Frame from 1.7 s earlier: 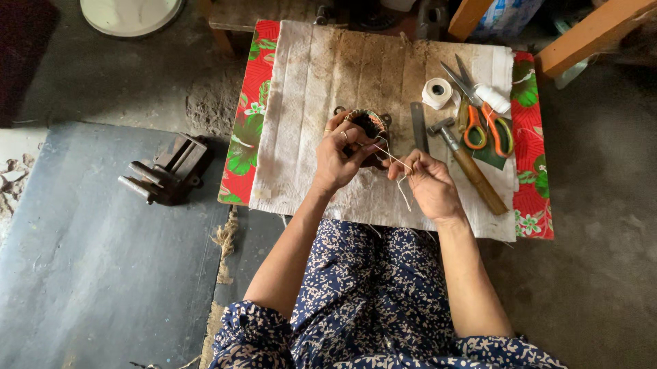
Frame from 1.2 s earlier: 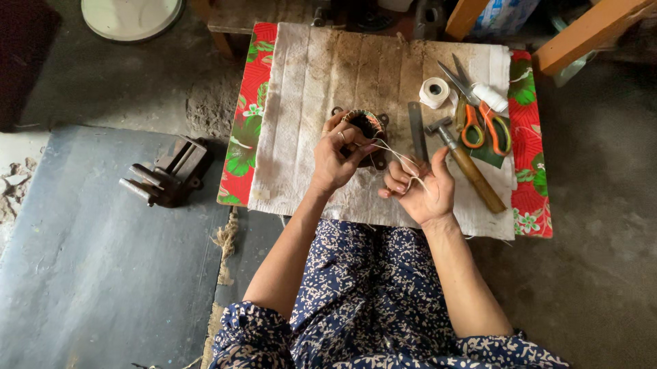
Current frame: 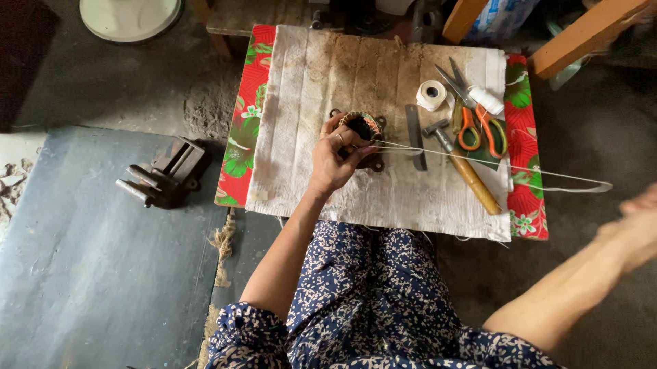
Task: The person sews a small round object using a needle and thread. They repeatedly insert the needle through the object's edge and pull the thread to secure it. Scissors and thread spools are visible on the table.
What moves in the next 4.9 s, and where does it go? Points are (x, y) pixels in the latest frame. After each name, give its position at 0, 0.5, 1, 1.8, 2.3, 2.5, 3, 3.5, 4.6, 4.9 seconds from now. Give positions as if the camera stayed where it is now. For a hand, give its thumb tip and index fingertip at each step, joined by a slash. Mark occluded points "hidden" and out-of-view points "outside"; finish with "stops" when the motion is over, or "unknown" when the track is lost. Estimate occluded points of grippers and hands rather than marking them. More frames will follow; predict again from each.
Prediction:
white thread with needle: (483, 164) (394, 148) (389, 133) (379, 145) (385, 144) (387, 139) (383, 137) (382, 135) (384, 135) (389, 143)
left hand: (373, 151)/(366, 144) (372, 151)/(365, 146) (373, 151)/(366, 145) (371, 153)/(366, 145) (370, 154)/(364, 148) (371, 154)/(367, 146) (378, 157)/(372, 142) (371, 156)/(368, 137) (369, 165)/(374, 147) (369, 167)/(373, 155)
right hand: (623, 182)/(617, 166) (410, 162)/(426, 137) (405, 126)/(396, 133) (382, 152)/(383, 144) (378, 147)/(383, 145) (376, 141)/(383, 139) (376, 142)/(377, 128) (375, 142)/(377, 130) (376, 144)/(381, 133) (386, 151)/(391, 146)

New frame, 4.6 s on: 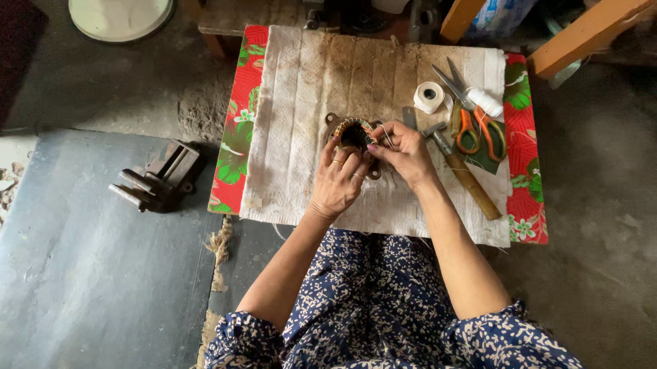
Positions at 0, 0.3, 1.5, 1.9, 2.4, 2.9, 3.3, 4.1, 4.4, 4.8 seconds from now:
white thread with needle: (379, 139) (384, 148) (378, 157) (371, 151) (383, 151) (379, 148) (382, 160) (374, 173) (377, 168) (375, 147)
left hand: (364, 171)/(368, 153) (364, 173)/(367, 161) (358, 168)/(366, 153) (363, 167)/(365, 160) (373, 155)/(362, 135) (371, 155)/(361, 138) (370, 158)/(361, 142) (370, 157)/(352, 146) (371, 155)/(355, 143) (366, 154)/(348, 147)
right hand: (371, 148)/(375, 138) (381, 156)/(386, 151) (376, 165)/(383, 173) (373, 152)/(391, 161) (380, 150)/(383, 147) (376, 147)/(377, 150) (382, 139)/(389, 158) (372, 184)/(387, 196) (376, 171)/(396, 182) (373, 147)/(400, 149)

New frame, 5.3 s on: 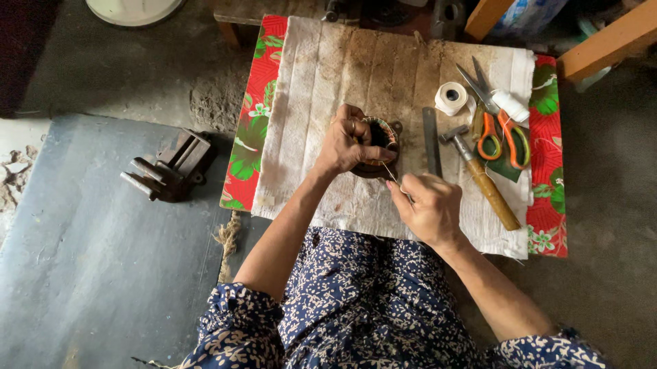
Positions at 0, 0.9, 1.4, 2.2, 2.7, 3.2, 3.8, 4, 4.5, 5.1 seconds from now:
white thread with needle: (392, 176) (407, 143) (401, 147) (396, 148) (404, 164) (392, 171) (435, 154) (400, 160) (393, 156) (379, 144)
left hand: (387, 159)/(362, 149) (389, 155)/(362, 145) (378, 161)/(379, 132) (372, 162)/(384, 141) (369, 162)/(384, 143) (372, 161)/(384, 143) (379, 156)/(384, 148) (378, 157)/(386, 147) stops
right hand: (389, 183)/(408, 196) (401, 147)/(417, 147) (399, 151)/(411, 151) (397, 152)/(404, 155) (414, 166)/(415, 172) (402, 181)/(405, 190) (456, 156)/(480, 161) (409, 163)/(434, 140) (398, 157)/(395, 165) (381, 139)/(378, 154)

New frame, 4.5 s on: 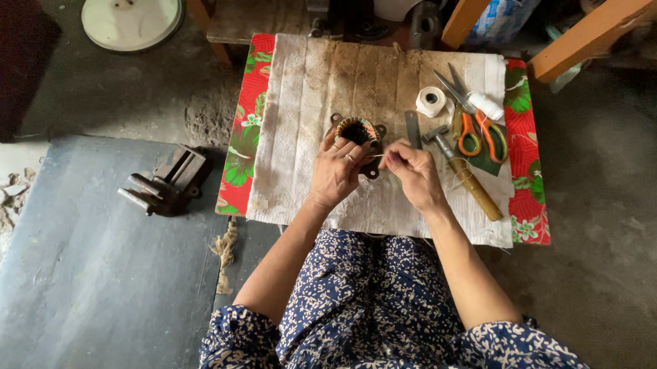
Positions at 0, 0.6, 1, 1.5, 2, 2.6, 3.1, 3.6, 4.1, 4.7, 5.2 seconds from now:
round copper-wound motor stator: (356, 144) (356, 144) (360, 144) (357, 142) (356, 144) (351, 137) (345, 135) (345, 134) (347, 133) (353, 137) (359, 144)
white thread with needle: (378, 156) (363, 144) (376, 162) (357, 210) (445, 202) (443, 178) (355, 146) (350, 139) (356, 138) (363, 149) (368, 169)
left hand: (365, 160)/(368, 148) (365, 162)/(370, 149) (365, 165)/(372, 149) (365, 160)/(370, 146) (369, 157)/(370, 149) (356, 145)/(353, 136) (344, 135)/(344, 130) (345, 129)/(345, 126) (352, 127)/(350, 124) (360, 140)/(354, 132) (366, 158)/(367, 145)
right hand: (383, 156)/(380, 164) (365, 140)/(364, 154) (385, 148)/(379, 163) (348, 239)/(367, 228) (453, 176)/(448, 172) (449, 161)/(448, 158) (367, 145)/(370, 145) (359, 141)/(362, 140) (366, 138)/(367, 136) (376, 148)/(372, 146) (372, 163)/(377, 161)

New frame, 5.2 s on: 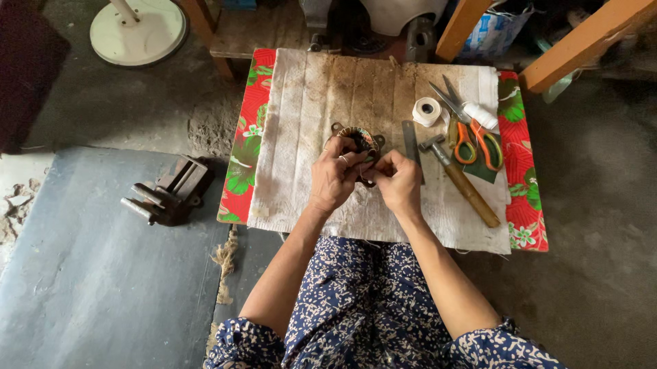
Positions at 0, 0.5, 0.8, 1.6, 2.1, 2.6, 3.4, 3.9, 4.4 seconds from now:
white thread with needle: (365, 176) (366, 178) (366, 176) (368, 162) (366, 166) (441, 126) (391, 159) (372, 166) (373, 187)
right hand: (369, 171)/(374, 169) (372, 176)/(368, 169) (372, 168)/(377, 165) (372, 165)/(361, 142) (373, 168)/(362, 156) (553, 99)/(558, 101) (404, 154)/(413, 152) (379, 165)/(381, 163) (377, 181)/(374, 179)

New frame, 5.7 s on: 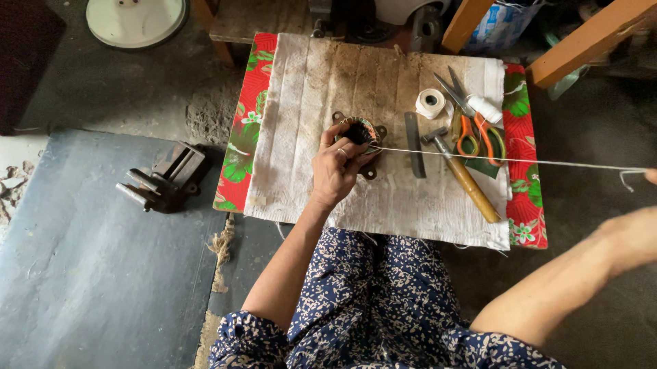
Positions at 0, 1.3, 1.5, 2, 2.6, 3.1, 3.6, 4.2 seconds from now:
white thread with needle: (503, 160) (372, 141) (374, 152) (375, 142) (374, 134) (377, 132) (368, 141) (375, 149)
right hand: (630, 146)/(643, 131) (375, 120)/(371, 135) (386, 145)/(381, 157) (390, 128)/(382, 142) (377, 98)/(374, 114) (381, 100)/(378, 117) (370, 127)/(368, 135) (384, 150)/(387, 151)

